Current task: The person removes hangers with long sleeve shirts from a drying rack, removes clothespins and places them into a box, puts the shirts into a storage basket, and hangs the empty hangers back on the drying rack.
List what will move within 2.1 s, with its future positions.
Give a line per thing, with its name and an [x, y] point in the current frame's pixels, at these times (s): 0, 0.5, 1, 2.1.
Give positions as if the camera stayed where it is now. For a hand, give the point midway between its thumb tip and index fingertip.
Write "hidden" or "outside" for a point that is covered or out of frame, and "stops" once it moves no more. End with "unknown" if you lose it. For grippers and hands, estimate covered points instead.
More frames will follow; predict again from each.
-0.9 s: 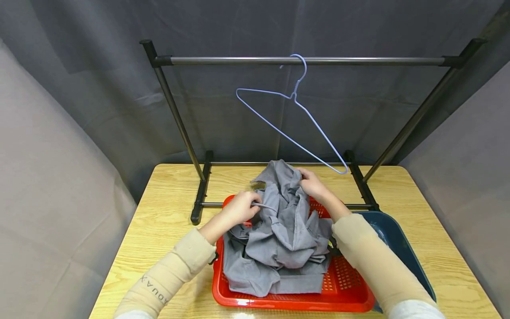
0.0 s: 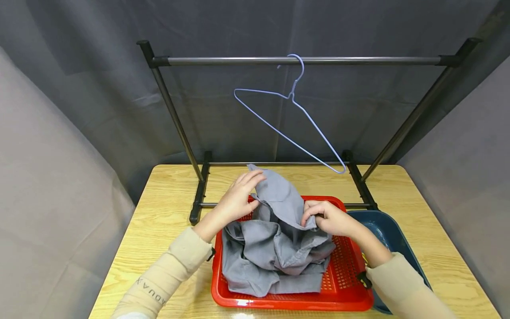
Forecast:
left hand: [269, 190] [266, 220] [266, 239] [276, 199]
right hand: [317, 220] [319, 233] [316, 243] [315, 244]

